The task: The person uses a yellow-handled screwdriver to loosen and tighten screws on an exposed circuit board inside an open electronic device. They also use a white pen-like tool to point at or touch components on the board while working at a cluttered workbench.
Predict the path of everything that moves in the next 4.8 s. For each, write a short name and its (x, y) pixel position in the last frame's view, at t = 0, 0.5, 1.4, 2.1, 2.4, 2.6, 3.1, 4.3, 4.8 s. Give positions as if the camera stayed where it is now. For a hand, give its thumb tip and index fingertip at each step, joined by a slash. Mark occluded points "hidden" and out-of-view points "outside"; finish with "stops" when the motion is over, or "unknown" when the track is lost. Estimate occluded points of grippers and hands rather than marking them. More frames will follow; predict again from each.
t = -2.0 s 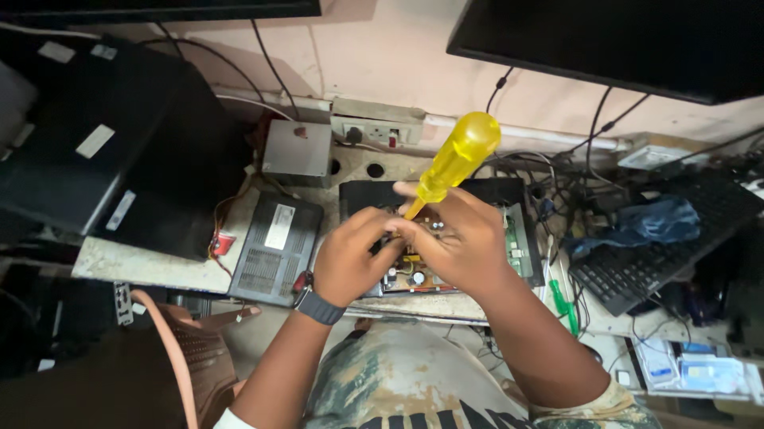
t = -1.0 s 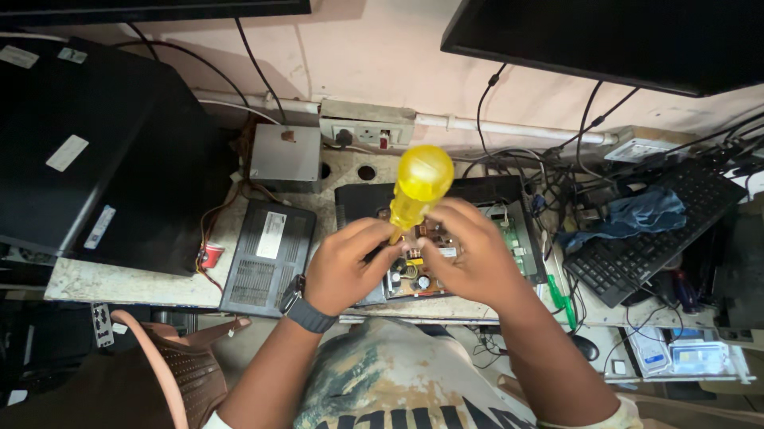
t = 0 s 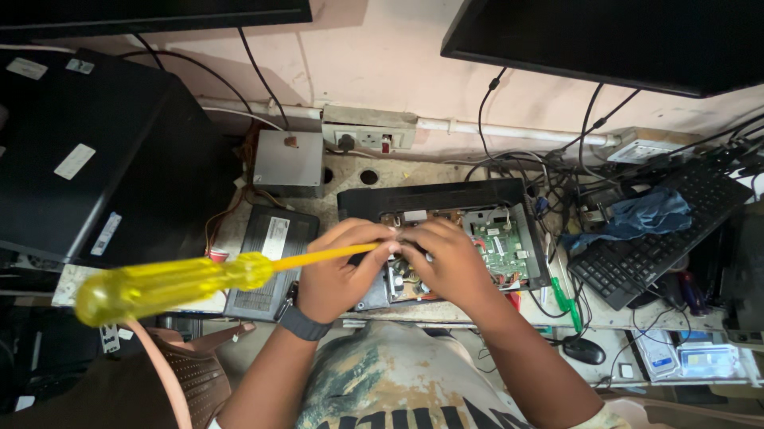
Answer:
yellow-handled screwdriver: (248, 272) (201, 351) (327, 318) (337, 342) (335, 344) (337, 343) (338, 342) (342, 339) (359, 323)
left hand: (393, 247)/(391, 233) (323, 253)/(323, 244) (348, 244)/(357, 224) (359, 238)/(371, 228) (358, 239)/(370, 229) (359, 239)/(370, 230) (360, 240)/(370, 230) (363, 239)/(370, 233) (380, 239)/(381, 232)
right hand: (400, 249)/(401, 235) (451, 257)/(446, 242) (532, 262)/(536, 258) (516, 251)/(516, 242) (406, 265)/(406, 242) (401, 259)/(392, 242) (410, 256)/(404, 237) (450, 249)/(449, 236) (593, 298)/(599, 292)

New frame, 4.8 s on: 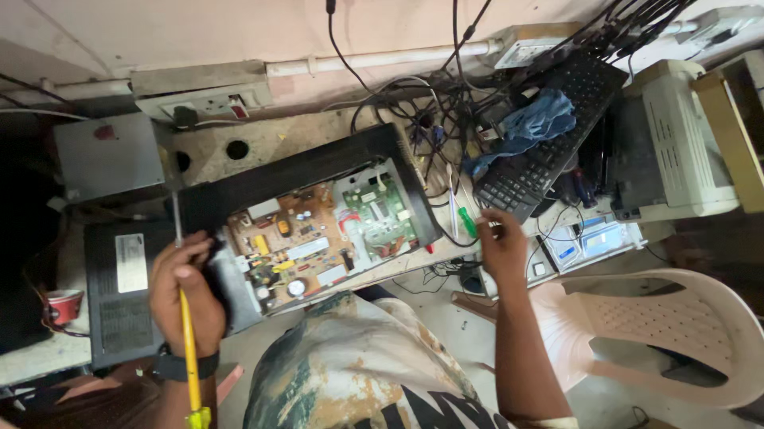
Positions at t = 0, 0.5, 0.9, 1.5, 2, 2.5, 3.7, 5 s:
yellow-handled screwdriver: (192, 369) (247, 377) (238, 385) (233, 392) (234, 390) (233, 397) (195, 418) (196, 416)
left hand: (186, 264)/(203, 244) (214, 264)/(217, 248) (197, 269)/(212, 249) (193, 271)/(210, 249) (193, 272)/(210, 251) (189, 280)/(207, 253) (157, 290)/(198, 261) (159, 287)/(200, 259)
right hand: (479, 221)/(484, 213) (437, 194)/(436, 186) (425, 192)/(427, 192) (449, 228)/(447, 228) (451, 251)/(450, 244) (454, 245)/(461, 230) (334, 309)/(319, 282) (331, 321)/(315, 289)

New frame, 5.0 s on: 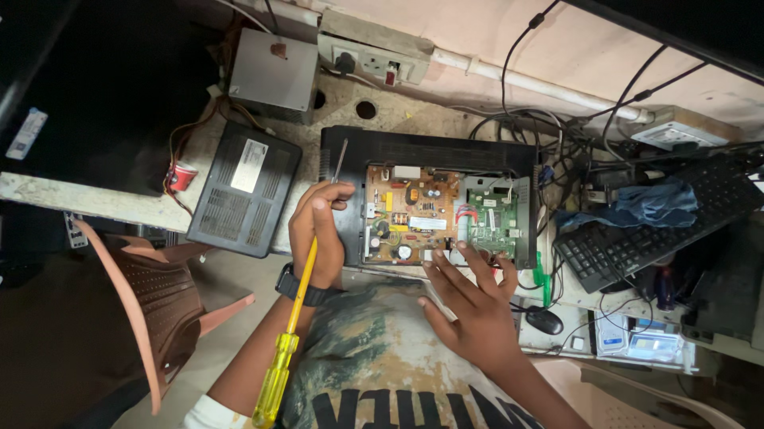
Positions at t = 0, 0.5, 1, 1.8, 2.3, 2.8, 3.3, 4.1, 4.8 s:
yellow-handled screwdriver: (295, 319) (292, 314) (289, 288) (324, 258) (324, 263) (325, 255) (327, 247) (322, 267) (288, 304)
left hand: (319, 198)/(347, 190) (319, 198)/(347, 191) (316, 192)/(346, 192) (339, 197)/(354, 195) (337, 201)/(353, 198) (334, 199)/(349, 198) (333, 199)/(347, 201) (341, 196)/(358, 194) (319, 195)/(351, 185)
right hand: (426, 300)/(430, 266) (431, 294)/(434, 264) (463, 276)/(467, 262) (522, 222)/(524, 224) (522, 219)/(525, 220) (523, 218)/(527, 217) stops

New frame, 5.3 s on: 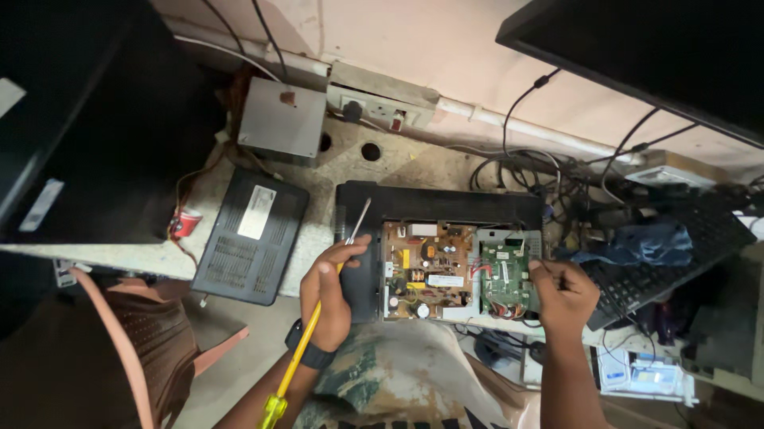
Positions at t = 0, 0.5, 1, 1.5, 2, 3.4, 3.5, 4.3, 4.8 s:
yellow-handled screwdriver: (289, 375) (277, 368) (246, 409) (319, 370) outside outside outside outside outside
small metal screw: hidden hidden hidden hidden hidden hidden hidden (541, 375) (519, 355)
left hand: (325, 264)/(360, 251) (318, 264)/(358, 253) (338, 271)/(371, 271) (435, 349)/(414, 373) (316, 416)/(327, 368) outside/(459, 411) outside/(467, 427) outside outside
right hand: (536, 266)/(539, 267) (536, 267)/(540, 268) (537, 264)/(544, 260) outside/(526, 402) (589, 302)/(584, 298) (568, 333)/(562, 319) (568, 345)/(557, 329) (552, 372)/(538, 369) (528, 361)/(512, 345)

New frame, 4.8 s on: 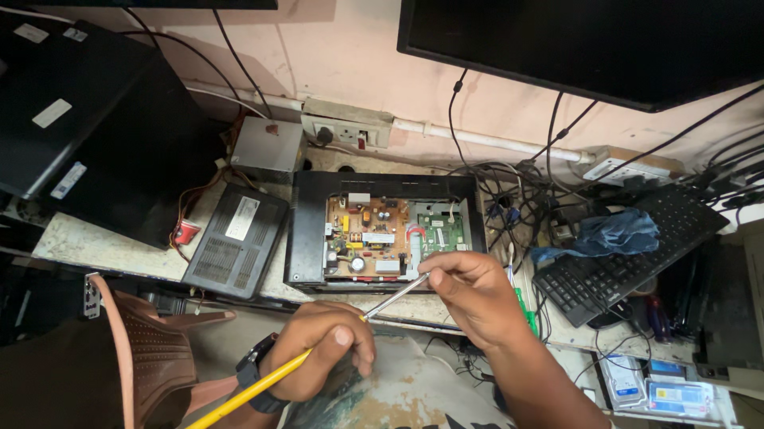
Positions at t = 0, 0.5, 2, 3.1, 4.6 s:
yellow-handled screwdriver: (260, 386) (259, 388) (459, 171) (444, 174) (385, 157)
small metal screw: (430, 274) (414, 257) hidden hidden hidden
left hand: (349, 328)/(362, 355) (356, 308)/(358, 339) (321, 240)/(320, 223) (321, 242)/(320, 230) (317, 239)/(316, 224)
right hand: (436, 277)/(425, 268) (449, 240)/(432, 220) (448, 163)/(452, 167) (416, 181)/(421, 180) (355, 170)/(373, 159)

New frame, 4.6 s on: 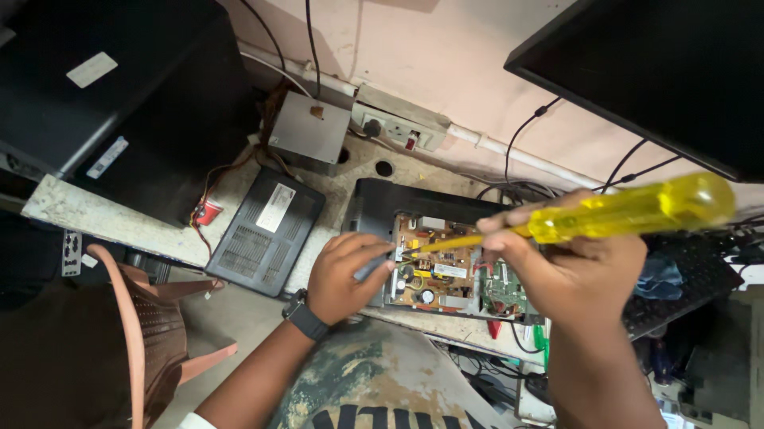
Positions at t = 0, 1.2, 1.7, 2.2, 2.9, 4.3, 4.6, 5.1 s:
yellow-handled screwdriver: (543, 226) (488, 198) (479, 201) (468, 210) (450, 196) (464, 205) (468, 204) (524, 247)
left hand: (389, 264)/(390, 247) (423, 257)/(426, 229) (425, 262)/(423, 236) (423, 259)/(426, 240) (421, 253)/(424, 241) (412, 252)/(424, 239) (414, 255)/(419, 239) (414, 260)/(429, 240)
right hand: (500, 232)/(522, 222) (450, 221)/(470, 209) (435, 232)/(462, 211) (432, 240)/(455, 226) (434, 242)/(458, 236) (433, 237)/(440, 225) (433, 236)/(439, 225) (482, 274)/(485, 243)

